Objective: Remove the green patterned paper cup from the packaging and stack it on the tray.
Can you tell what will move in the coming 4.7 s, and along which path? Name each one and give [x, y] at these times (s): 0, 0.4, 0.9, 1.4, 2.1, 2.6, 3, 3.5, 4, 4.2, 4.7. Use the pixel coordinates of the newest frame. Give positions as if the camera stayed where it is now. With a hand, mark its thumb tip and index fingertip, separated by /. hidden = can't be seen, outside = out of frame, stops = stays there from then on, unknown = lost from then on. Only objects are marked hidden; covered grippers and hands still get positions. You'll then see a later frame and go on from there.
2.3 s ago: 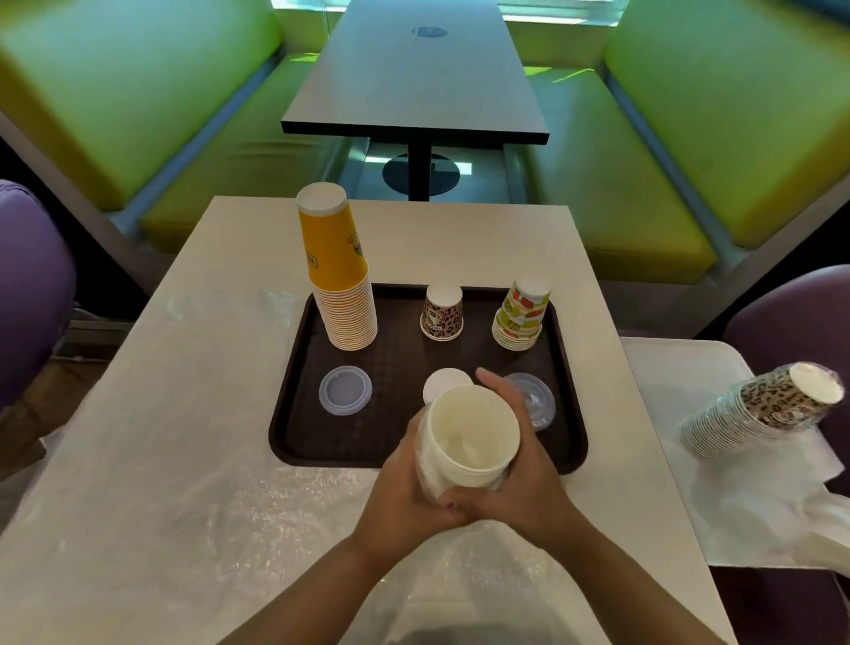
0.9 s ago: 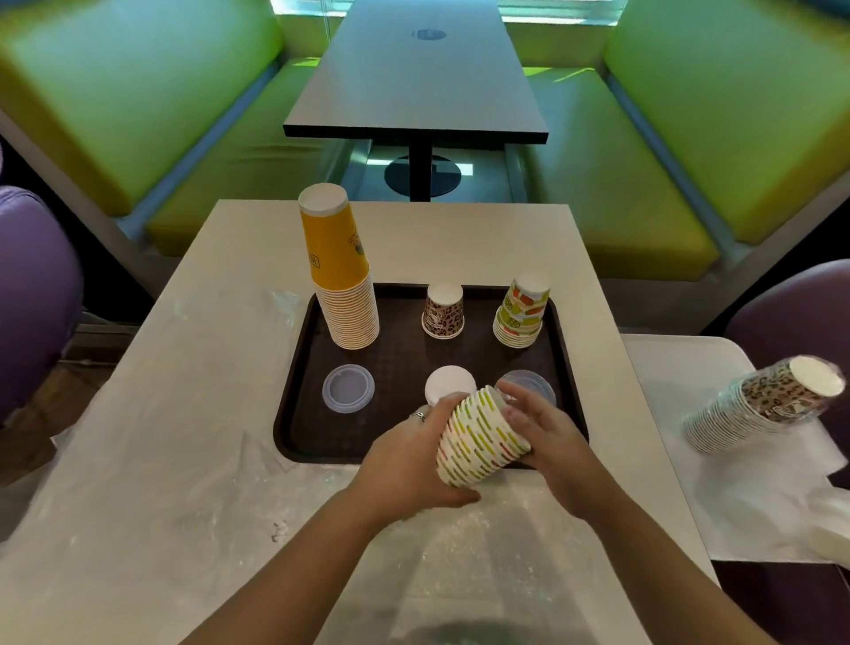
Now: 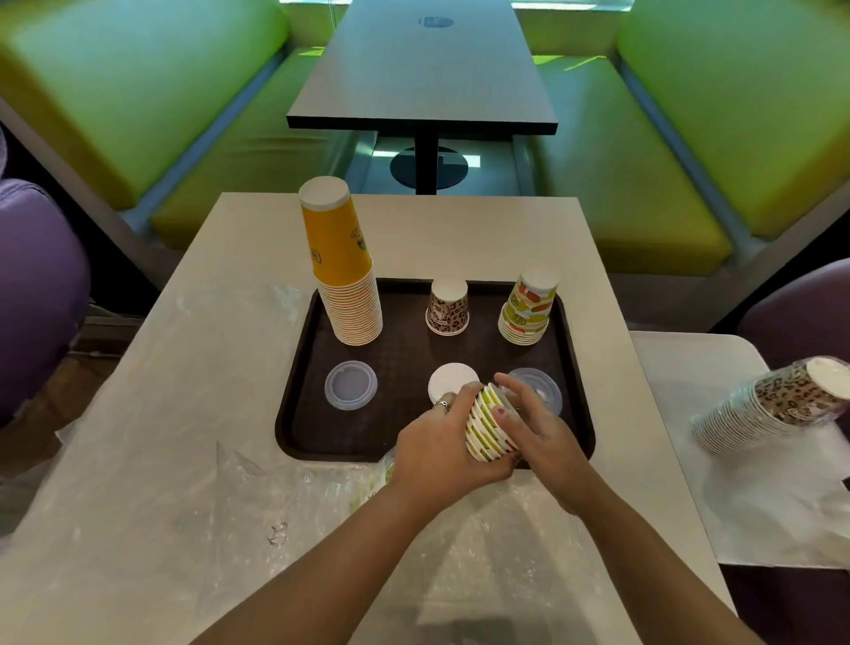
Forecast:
stack of green patterned cups in plastic sleeve: [478, 432] [472, 429] [470, 415] [465, 406] [461, 405] [463, 420] [461, 425] [457, 414] stops
green patterned paper cups: hidden [512, 393] [534, 247] [548, 254] [533, 289] [533, 289] [533, 289] [533, 289] [533, 289] hidden hidden
green patterned paper cups: hidden hidden hidden hidden hidden hidden [485, 397] [491, 354] [561, 270] [545, 294] [539, 298]
left hand: [519, 448]/[482, 371] [516, 439]/[479, 378] [508, 429]/[468, 371] [501, 423]/[464, 370] [500, 423]/[458, 376] [503, 438]/[469, 382] [507, 434]/[470, 378] [501, 432]/[457, 368] stops
right hand: [497, 406]/[492, 371] [521, 415]/[508, 358] [521, 301]/[545, 240] [519, 294]/[551, 263] [521, 322]/[551, 280] [461, 423]/[455, 373] [483, 404]/[466, 351] [521, 368]/[493, 308] [519, 291]/[561, 266] [515, 317]/[551, 286] [507, 333]/[535, 295]

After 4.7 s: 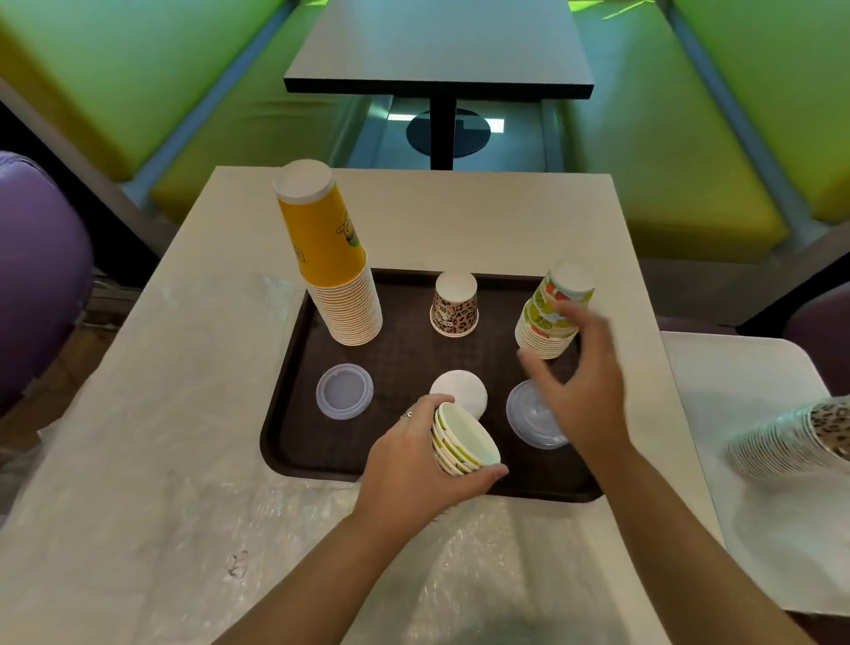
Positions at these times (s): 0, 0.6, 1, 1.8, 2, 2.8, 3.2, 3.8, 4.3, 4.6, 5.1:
stack of green patterned cups in plastic sleeve: [460, 443] [448, 473] [447, 471] [456, 447] [455, 445] [449, 460] [448, 482] [442, 485] [446, 456] [449, 453] [449, 446]
green patterned paper cups: hidden [478, 454] [484, 439] [566, 293] [563, 292] [558, 313] [558, 313] [558, 313] [558, 313] [558, 313] hidden
green patterned paper cups: hidden hidden hidden hidden hidden hidden [467, 458] [474, 459] [506, 336] [594, 233] [568, 287]
left hand: [508, 472]/[459, 396] [503, 491]/[463, 419] [503, 488]/[463, 416] [512, 475]/[465, 392] [512, 469]/[465, 388] [501, 496]/[452, 399] [501, 503]/[454, 415] [492, 495]/[451, 422] [492, 482]/[449, 406] [497, 479]/[452, 402] [496, 475]/[449, 393]
right hand: [519, 350]/[555, 305] [481, 455]/[475, 382] [521, 457]/[471, 395] [532, 318]/[580, 285] [528, 321]/[576, 288] [437, 473]/[442, 403] [446, 474]/[452, 408] [484, 487]/[443, 408] [530, 373]/[529, 293] [550, 275]/[603, 234] [529, 316]/[576, 285]

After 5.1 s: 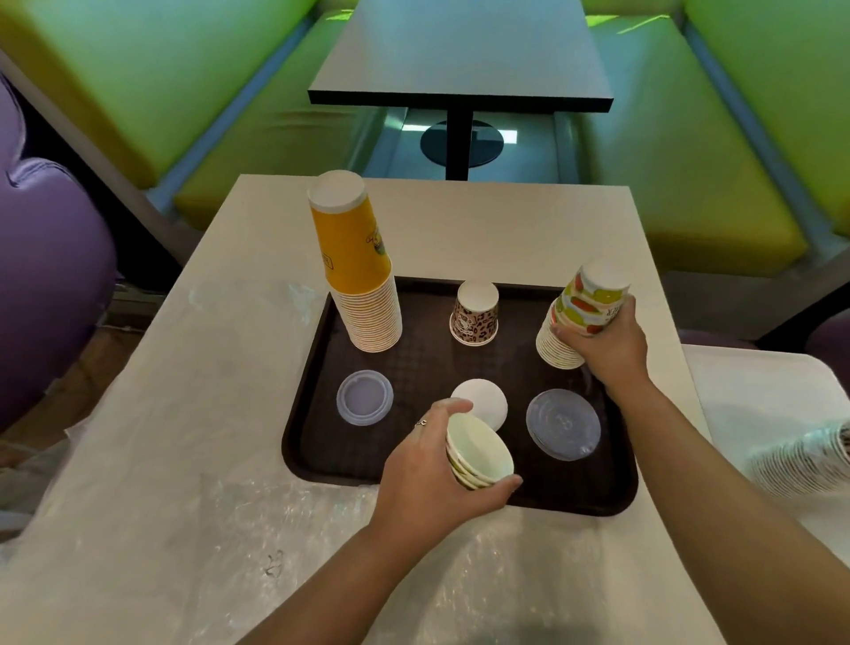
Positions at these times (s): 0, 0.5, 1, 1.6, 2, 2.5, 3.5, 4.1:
stack of green patterned cups in plastic sleeve: [474, 455] [474, 457] [453, 495] [476, 483] [475, 488] [471, 459] [474, 454] [457, 484]
green patterned paper cups: hidden hidden hidden hidden [505, 475] [572, 304] [599, 296] [597, 310]
left hand: [522, 485]/[475, 402] [519, 494]/[473, 408] [493, 540]/[443, 450] [534, 518]/[477, 395] [531, 501]/[491, 430] [518, 483]/[472, 407] [523, 481]/[475, 399] [505, 526]/[452, 426]
right hand: [551, 327]/[598, 297] [443, 488]/[451, 398] [441, 499]/[453, 423] [466, 470]/[469, 409] [509, 491]/[485, 417] [566, 345]/[594, 273] [568, 317]/[639, 285] [445, 475]/[441, 415]

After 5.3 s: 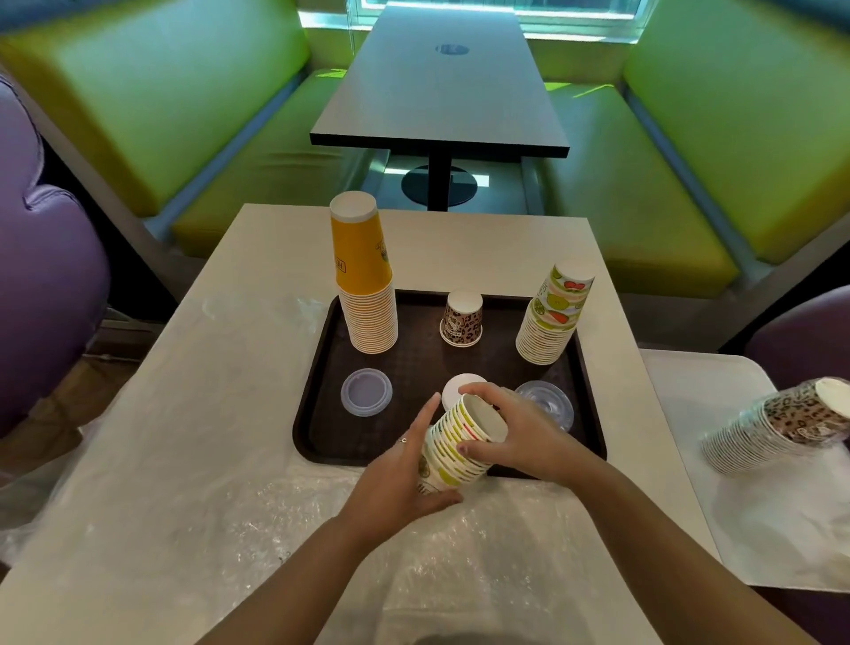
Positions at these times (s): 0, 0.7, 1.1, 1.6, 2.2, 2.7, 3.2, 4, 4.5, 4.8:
stack of green patterned cups in plastic sleeve: [458, 444] [479, 417] [479, 401] [465, 422] [456, 443] [462, 446] [460, 438] [455, 437] [465, 439] [456, 454]
green patterned paper cups: hidden hidden hidden hidden [485, 385] [495, 384] [589, 249] [567, 284] stops
left hand: [467, 495]/[436, 395] [475, 489]/[447, 395] [519, 448]/[460, 341] [496, 435]/[466, 364] [506, 426]/[473, 387] [507, 417]/[481, 377] [501, 408]/[467, 385] [498, 416]/[461, 382] [511, 424]/[480, 386] [506, 431]/[480, 384]
right hand: [454, 440]/[458, 385] [459, 447]/[466, 395] [481, 395]/[465, 380] [501, 391]/[479, 382] [488, 378]/[484, 350] [526, 413]/[464, 363] [550, 276]/[593, 241] [509, 331]/[524, 286] [472, 397]/[460, 351] [512, 419]/[481, 363]

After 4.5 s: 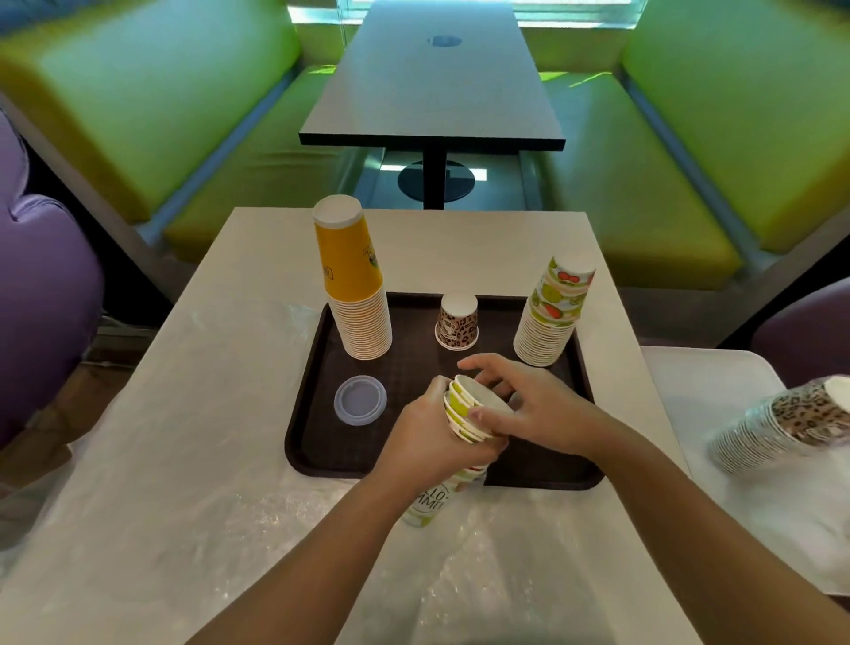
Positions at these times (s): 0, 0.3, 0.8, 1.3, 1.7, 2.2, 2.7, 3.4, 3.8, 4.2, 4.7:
stack of green patterned cups in plastic sleeve: [458, 452] [449, 469] [459, 453] [458, 445] [458, 445] [466, 449] [471, 448] [457, 462] [470, 454] [467, 444] [461, 442]
green patterned paper cups: [478, 403] [492, 408] [560, 252] [569, 262] [564, 281] [564, 281] [564, 281] [564, 281] [564, 281] [564, 281] hidden
green patterned paper cups: hidden hidden hidden hidden hidden hidden [488, 401] [486, 379] [550, 270] [586, 229] [569, 263]
left hand: [505, 437]/[474, 396] [501, 444]/[473, 394] [507, 424]/[471, 377] [504, 422]/[469, 374] [505, 421]/[465, 373] [513, 447]/[470, 385] [512, 433]/[482, 370] [503, 424]/[473, 386] [515, 416]/[483, 379] [508, 407]/[477, 372] [502, 407]/[468, 375]
right hand: [464, 409]/[452, 360] [507, 431]/[472, 374] [545, 299]/[571, 232] [537, 299]/[571, 270] [549, 294]/[603, 263] [466, 436]/[458, 373] [471, 411]/[466, 352] [506, 406]/[465, 352] [526, 307]/[561, 239] [555, 257]/[591, 239] [550, 281]/[607, 242]

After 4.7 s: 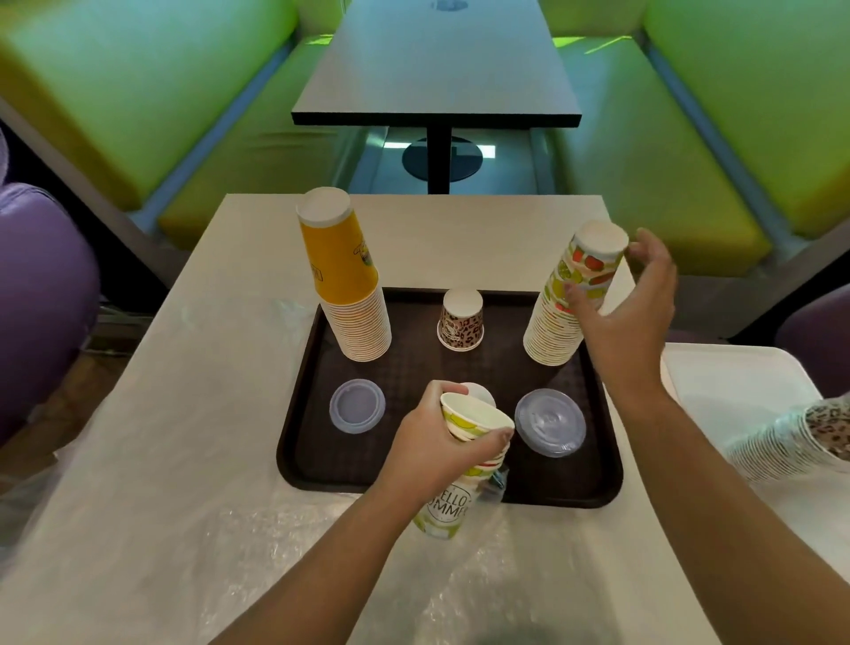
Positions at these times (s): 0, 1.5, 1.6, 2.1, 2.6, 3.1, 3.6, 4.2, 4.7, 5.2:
stack of green patterned cups in plastic sleeve: [462, 465] [472, 459] [472, 460] [464, 450] [468, 443] [468, 436] [467, 432] [463, 438] [463, 458] [463, 475]
green patterned paper cups: hidden [495, 425] [494, 423] [494, 406] [526, 323] [601, 200] [589, 237] [590, 259] stops
left hand: [507, 428]/[470, 388] [512, 471]/[482, 398] [511, 470]/[482, 403] [512, 457]/[484, 389] [509, 433]/[480, 378] [509, 425]/[480, 373] [506, 420]/[478, 367] [504, 421]/[471, 371] [513, 453]/[474, 391] [518, 466]/[487, 408]
right hand: [564, 285]/[630, 240] [472, 439]/[473, 373] [476, 433]/[476, 378] [513, 387]/[481, 338] [543, 347]/[548, 274] [566, 230]/[623, 184] [559, 263]/[601, 240] [508, 340]/[532, 277] [489, 407]/[459, 352] [505, 427]/[483, 371]

